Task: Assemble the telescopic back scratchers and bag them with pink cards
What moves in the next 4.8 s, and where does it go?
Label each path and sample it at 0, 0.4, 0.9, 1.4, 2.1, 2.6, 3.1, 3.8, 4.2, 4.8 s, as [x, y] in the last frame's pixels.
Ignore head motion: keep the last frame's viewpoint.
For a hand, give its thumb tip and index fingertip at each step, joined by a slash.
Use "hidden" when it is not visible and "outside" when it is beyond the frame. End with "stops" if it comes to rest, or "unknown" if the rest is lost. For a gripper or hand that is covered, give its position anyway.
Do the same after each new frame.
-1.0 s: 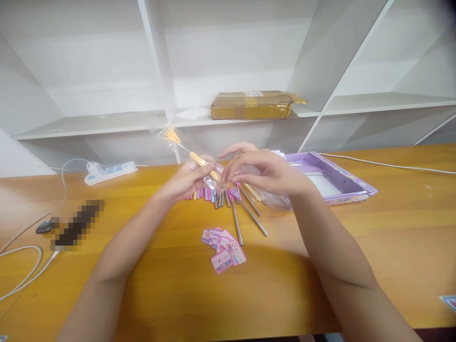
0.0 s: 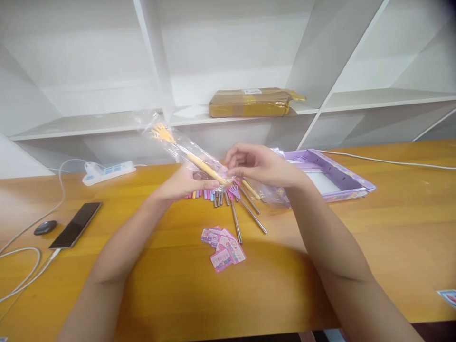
orange back scratcher in clear bag: [190, 156] [189, 156] [211, 175] [210, 208] [206, 217] [201, 225] stops
pink card: hidden hidden hidden hidden hidden hidden hidden hidden [223, 226] [213, 188]
left hand: [221, 186]/[221, 170] [220, 186]/[219, 178] [218, 219]/[223, 206] [208, 190]/[205, 186] [206, 169]/[202, 165] [200, 172]/[196, 174] unknown
right hand: [225, 174]/[227, 167] [226, 182]/[235, 185] [218, 185]/[226, 187] [202, 185]/[211, 189] [197, 199]/[204, 195] [205, 224]/[214, 216] [236, 247]/[231, 235] [236, 251]/[232, 236] [228, 236]/[235, 232] [214, 195]/[215, 197]

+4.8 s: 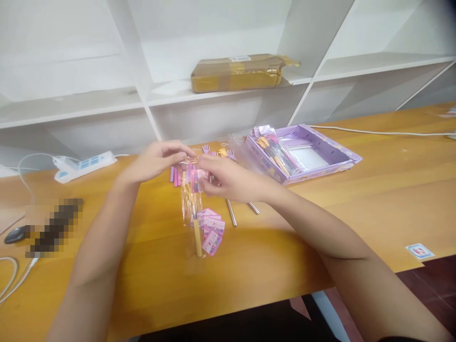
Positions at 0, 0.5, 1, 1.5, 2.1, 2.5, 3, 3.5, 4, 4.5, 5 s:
orange back scratcher in clear bag: [195, 215] [199, 218] [201, 219] [201, 219] [203, 213] [204, 216] [203, 214] [205, 216] [208, 217] [210, 220] [212, 222]
pink card: [200, 175] [199, 161] [195, 160] [190, 168] [190, 169] [191, 174] [188, 174] [191, 168] [198, 163] [200, 168] [198, 172]
left hand: [190, 156]/[194, 159] [187, 153]/[196, 159] [184, 152]/[193, 159] [184, 153]/[194, 162] [181, 152]/[194, 157] [181, 152]/[194, 156] [186, 158]/[194, 153] [185, 156]/[196, 154] [184, 154]/[198, 155] [185, 158]/[198, 159] [187, 158]/[201, 157]
right hand: [202, 182]/[203, 185] [201, 164]/[192, 153] [204, 160]/[188, 152] [200, 167]/[185, 165] [197, 169]/[190, 175] [198, 169]/[193, 173] [195, 172]/[192, 172] [198, 169]/[197, 171] [210, 155]/[211, 157] [215, 155]/[205, 159] [205, 166]/[200, 168]

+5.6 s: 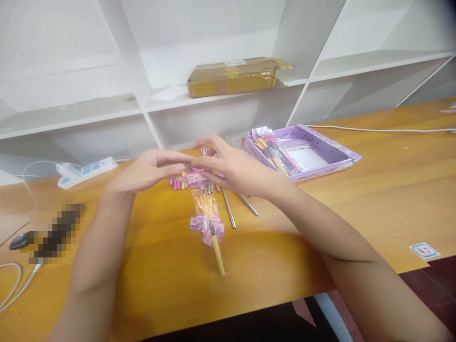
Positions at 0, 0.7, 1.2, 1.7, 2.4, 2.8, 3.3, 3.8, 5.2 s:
orange back scratcher in clear bag: [212, 228] [202, 220] [201, 224] [198, 222] [284, 149] [288, 148] [291, 148] [287, 148] hidden
pink card: [197, 178] [195, 175] [194, 176] [191, 173] [272, 126] [274, 121] [281, 120] [278, 122] hidden
left hand: [185, 169]/[196, 161] [193, 184]/[197, 179] [198, 177]/[193, 185] [190, 180]/[186, 185] [179, 160]/[184, 162] [179, 162]/[185, 163] [181, 167]/[187, 166] [180, 167]/[186, 166] unknown
right hand: [202, 173]/[194, 167] [203, 177]/[199, 180] [199, 175]/[200, 173] [190, 226]/[193, 221] [271, 137]/[277, 138] [277, 143]/[286, 147] [279, 138]/[282, 142] [281, 136]/[280, 143] [261, 136]/[255, 135]

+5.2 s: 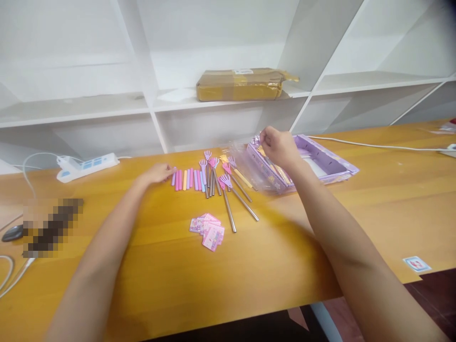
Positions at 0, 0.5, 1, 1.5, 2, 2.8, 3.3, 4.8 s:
purple handle grip: hidden [169, 178] [181, 163] [201, 174] [197, 167] [173, 150] [168, 151] [185, 175]
telescopic rod with purple claw: [242, 200] [242, 200] [243, 189] [285, 138] [283, 133] hidden [223, 143] [210, 175]
right hand: [265, 143]/[259, 141] [237, 188]/[249, 190] [233, 181]/[244, 186] [302, 118]/[289, 133] [301, 116]/[282, 130] [304, 82]/[284, 101] [243, 148]/[249, 145] [224, 171]/[230, 167]

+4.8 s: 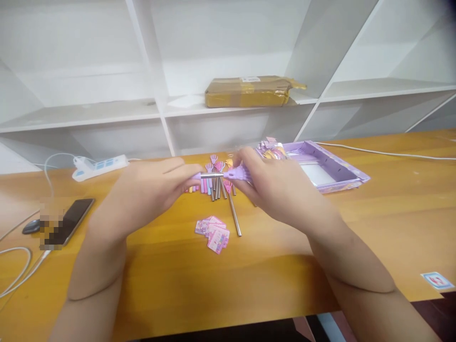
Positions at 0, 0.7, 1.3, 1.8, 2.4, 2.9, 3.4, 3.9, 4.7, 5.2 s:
purple handle grip: [194, 177] [195, 171] [139, 152] [136, 150] [136, 150] [151, 151] [195, 167] [203, 170] [168, 150] [136, 147]
telescopic rod with purple claw: [223, 175] [214, 169] [216, 141] [221, 142] [221, 140] [219, 142] [213, 165] [217, 169] [221, 145] [223, 140]
left hand: [191, 181]/[200, 175] [200, 174]/[189, 183] [148, 153]/[142, 160] [147, 153]/[143, 155] [142, 152]/[141, 154] [154, 152]/[155, 158] [194, 170]/[195, 176] [197, 176]/[213, 173] [166, 152]/[174, 151] [141, 150]/[143, 150]
right hand: [231, 173]/[238, 170] [226, 167]/[228, 175] [279, 134]/[281, 141] [301, 139]/[297, 139] [301, 136]/[299, 137] [280, 135]/[276, 139] [226, 163]/[224, 167] [220, 172]/[223, 175] [258, 145]/[258, 153] [302, 136]/[297, 138]

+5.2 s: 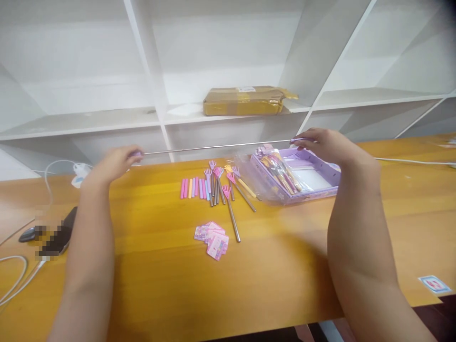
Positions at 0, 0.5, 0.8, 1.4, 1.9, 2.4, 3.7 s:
purple handle grip: [137, 154] [137, 155] [137, 156] [153, 158] [187, 164] [199, 177] [161, 154]
telescopic rod with purple claw: [222, 146] [227, 144] [226, 148] [224, 150] [220, 160] [220, 176] [218, 150]
left hand: [142, 157]/[144, 156] [143, 157]/[144, 157] [143, 157]/[145, 158] [152, 160]/[159, 162] [188, 168]/[193, 167] [201, 178]/[202, 183] [159, 155]/[167, 156]
right hand: [297, 143]/[292, 145] [306, 141]/[307, 140] [306, 145]/[310, 147] [292, 141]/[288, 147] [244, 156]/[242, 162] [221, 177]/[228, 179] [263, 149]/[265, 159]

